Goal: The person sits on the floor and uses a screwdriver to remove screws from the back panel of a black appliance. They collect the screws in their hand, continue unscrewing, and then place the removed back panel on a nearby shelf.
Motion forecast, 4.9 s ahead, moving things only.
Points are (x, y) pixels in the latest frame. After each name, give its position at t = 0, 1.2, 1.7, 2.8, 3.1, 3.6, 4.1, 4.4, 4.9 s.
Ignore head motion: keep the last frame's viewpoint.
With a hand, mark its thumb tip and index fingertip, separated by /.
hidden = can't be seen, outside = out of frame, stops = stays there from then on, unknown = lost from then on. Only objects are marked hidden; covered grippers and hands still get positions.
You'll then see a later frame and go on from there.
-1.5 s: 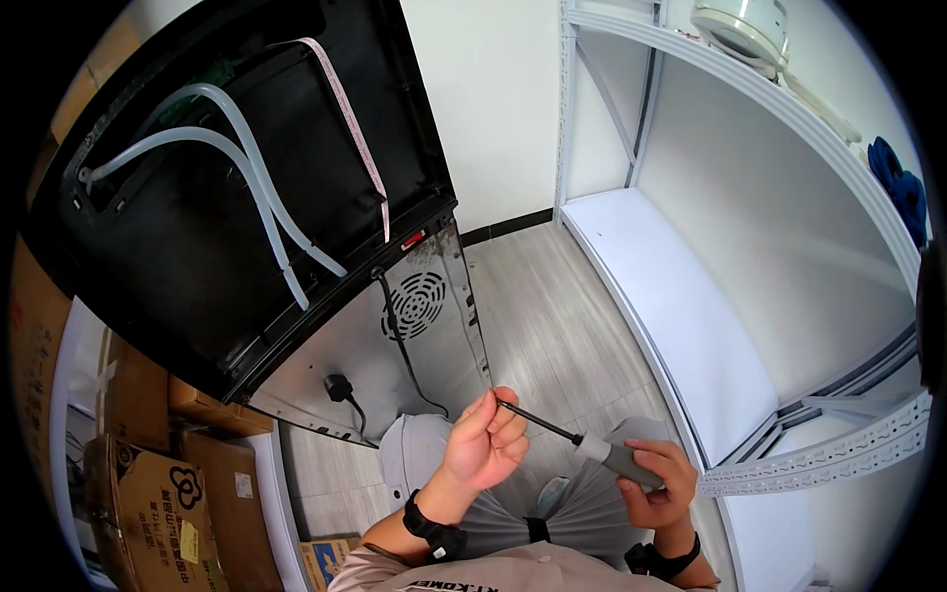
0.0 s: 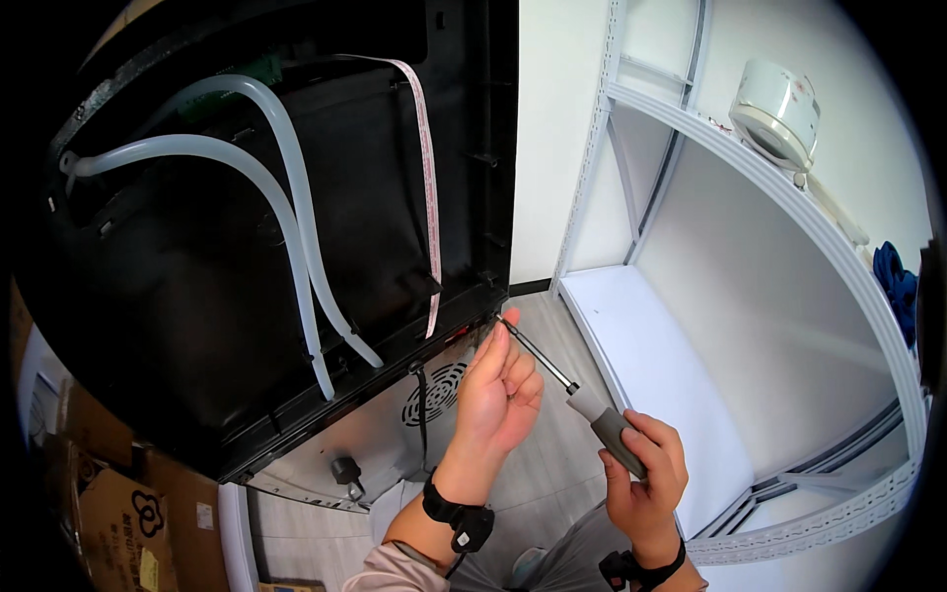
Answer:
grey-handled screwdriver: (586, 403) (584, 385) (561, 411) (578, 386) (601, 403) (649, 456) (643, 481) stops
handful of small screws: hidden hidden hidden (514, 383) (511, 383) (527, 423) hidden hidden hidden
left hand: (496, 326)/(515, 313) (505, 329)/(530, 320) (498, 326)/(518, 344) (489, 316)/(514, 297) (489, 314)/(512, 296) (519, 360)/(556, 342) (504, 346)/(528, 346) (497, 313)/(515, 321) (491, 308)/(509, 317)
right hand: (606, 452)/(627, 432) (613, 437)/(648, 394) (592, 476)/(629, 434) (601, 442)/(635, 407) (621, 463)/(656, 432) (662, 503)/(699, 478) (655, 522)/(688, 501) stops

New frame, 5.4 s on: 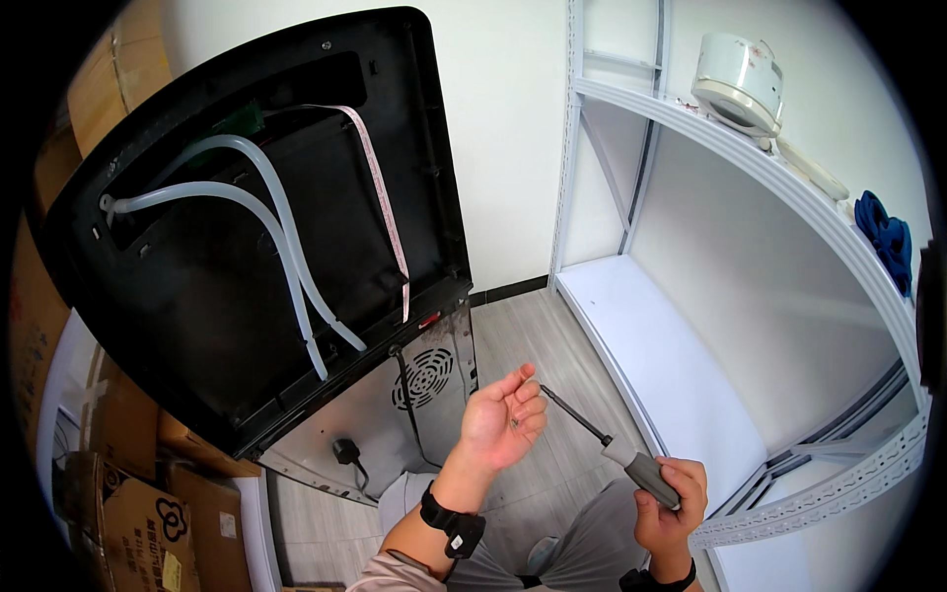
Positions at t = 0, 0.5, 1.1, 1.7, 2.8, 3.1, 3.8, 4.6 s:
grey-handled screwdriver: (618, 450) (613, 451) (610, 450) (610, 452) (614, 452) (615, 452) (610, 496) (586, 511)
left hand: (512, 369)/(528, 365) (464, 301)/(473, 323) (459, 294)/(470, 315) (458, 315)/(476, 311) (468, 325)/(479, 324) (487, 373)/(499, 366) (469, 441)/(494, 463) (483, 466)/(491, 471)

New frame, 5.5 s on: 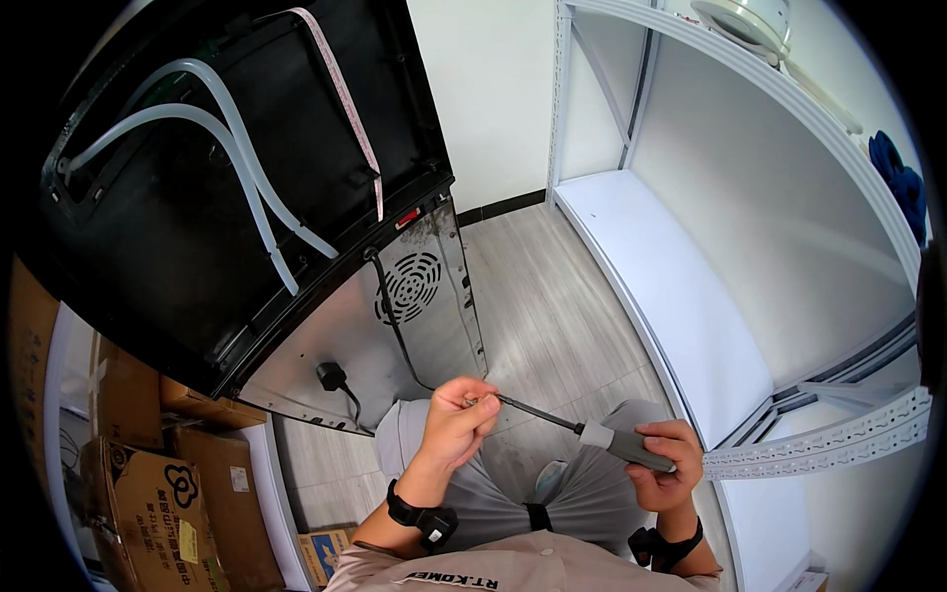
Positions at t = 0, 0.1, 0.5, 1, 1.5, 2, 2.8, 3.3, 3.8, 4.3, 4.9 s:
grey-handled screwdriver: (596, 435) (595, 435) (591, 436) (587, 420) (564, 316) (546, 285) (543, 269) (540, 254) (539, 247) (543, 264) (565, 291)
small silver screw: (493, 394) (493, 394) (490, 397) (495, 373) (470, 230) (454, 212) (452, 210) (457, 209) (454, 207) (453, 210) (468, 232)
left hand: (493, 401)/(491, 390) (491, 402)/(492, 391) (478, 396)/(489, 393) (480, 367)/(491, 367) (461, 234)/(481, 225) (452, 221)/(468, 211) (468, 230)/(491, 214) (475, 222)/(497, 213) (451, 216)/(471, 196) (448, 217)/(468, 195) (459, 235)/(471, 226)
right hand: (622, 469)/(646, 441) (621, 468)/(645, 442) (618, 466)/(641, 441) (612, 454)/(632, 428) (590, 374)/(603, 338) (578, 340)/(587, 302) (589, 313)/(614, 271) (588, 313)/(618, 256) (590, 305)/(611, 258) (590, 326)/(612, 280) (606, 347)/(630, 307)

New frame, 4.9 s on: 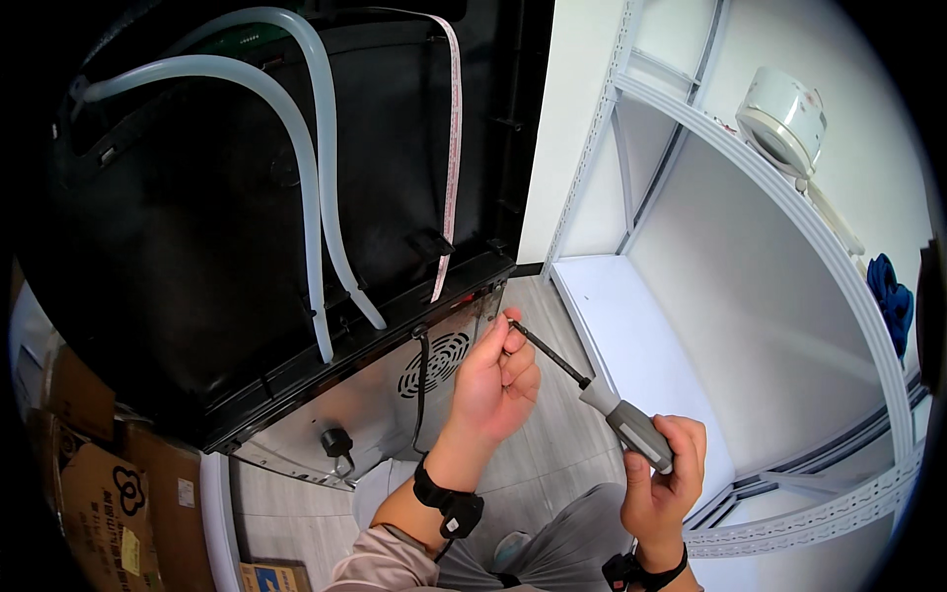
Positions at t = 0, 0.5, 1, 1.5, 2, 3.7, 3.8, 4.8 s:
grey-handled screwdriver: (599, 397) (646, 450) (585, 494) (522, 540) (491, 555) (338, 543) (326, 549) (321, 548)
small silver screw: (507, 318) (539, 355) (458, 438) (385, 478) (350, 485) (271, 411) (227, 451) (228, 451)
left hand: (497, 319)/(513, 313) (523, 358)/(534, 346) (443, 457)/(451, 448) (363, 499)/(373, 492) (331, 504)/(335, 500) (249, 442)/(260, 437) (260, 453)/(273, 443) (246, 439)/(255, 430)
right hand: (628, 452)/(657, 420) (672, 500)/(692, 469) (626, 537)/(643, 499) (567, 574)/(588, 541) (538, 588)/(562, 560) outside/(382, 574) outside/(378, 578) outside/(381, 580)

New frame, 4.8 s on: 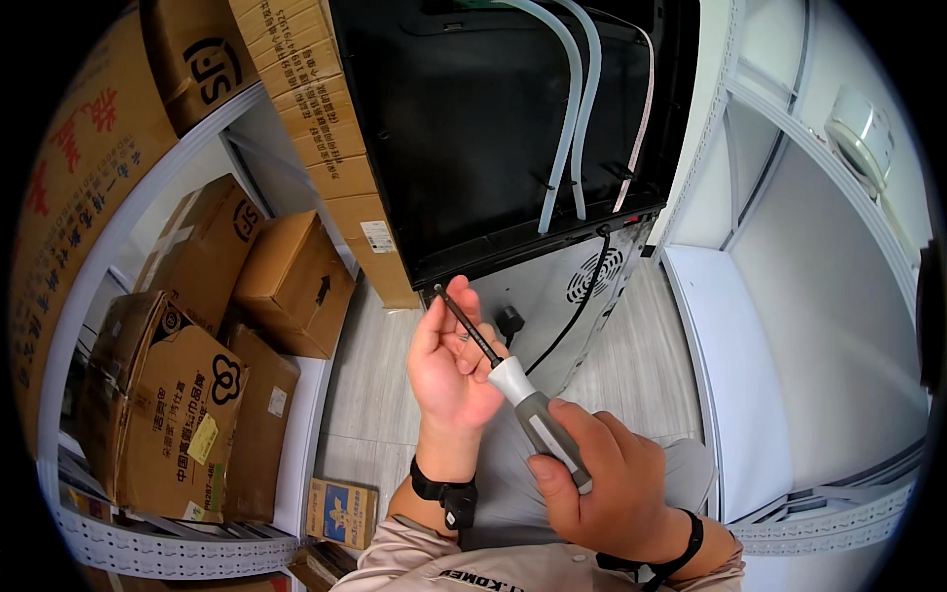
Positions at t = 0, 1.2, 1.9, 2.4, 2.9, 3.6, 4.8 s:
grey-handled screwdriver: (511, 380) (557, 412) (656, 422) (674, 421) (663, 421) (670, 423) (661, 435)
small silver screw: hidden hidden hidden hidden hidden (597, 357) (586, 382)
handful of small screws: (463, 337) (463, 335) (561, 397) (576, 402) (590, 407) hidden hidden
left hand: (435, 299)/(457, 284) (437, 299)/(461, 279) (567, 369)/(576, 345) (592, 360)/(614, 354) (594, 365)/(606, 361) (583, 354)/(595, 355) (581, 376)/(586, 384)
right hand: (536, 464)/(561, 412) (586, 480)/(602, 435) (686, 462)/(694, 436) (701, 455)/(709, 431) (690, 453)/(695, 430) (694, 454)/(700, 433) (683, 469)/(691, 444)

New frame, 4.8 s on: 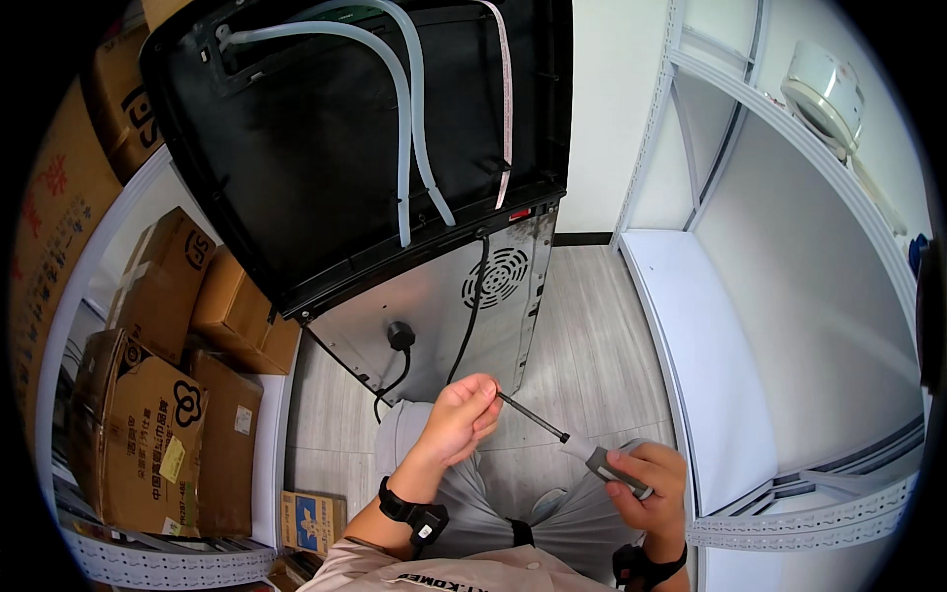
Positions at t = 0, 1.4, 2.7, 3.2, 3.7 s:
grey-handled screwdriver: (579, 447) (495, 455) (385, 435) (364, 418) (353, 419)
small silver screw: (496, 391) (395, 399) (326, 328) (323, 318) (321, 319)
left hand: (490, 385)/(497, 393) (386, 393)/(396, 394) (321, 335)/(333, 328) (320, 328)/(332, 318) (325, 334)/(336, 331)
right hand: (608, 483)/(613, 457) (533, 501)/(534, 467) (423, 504)/(396, 482) (399, 489)/(383, 456) (374, 510)/(386, 434)

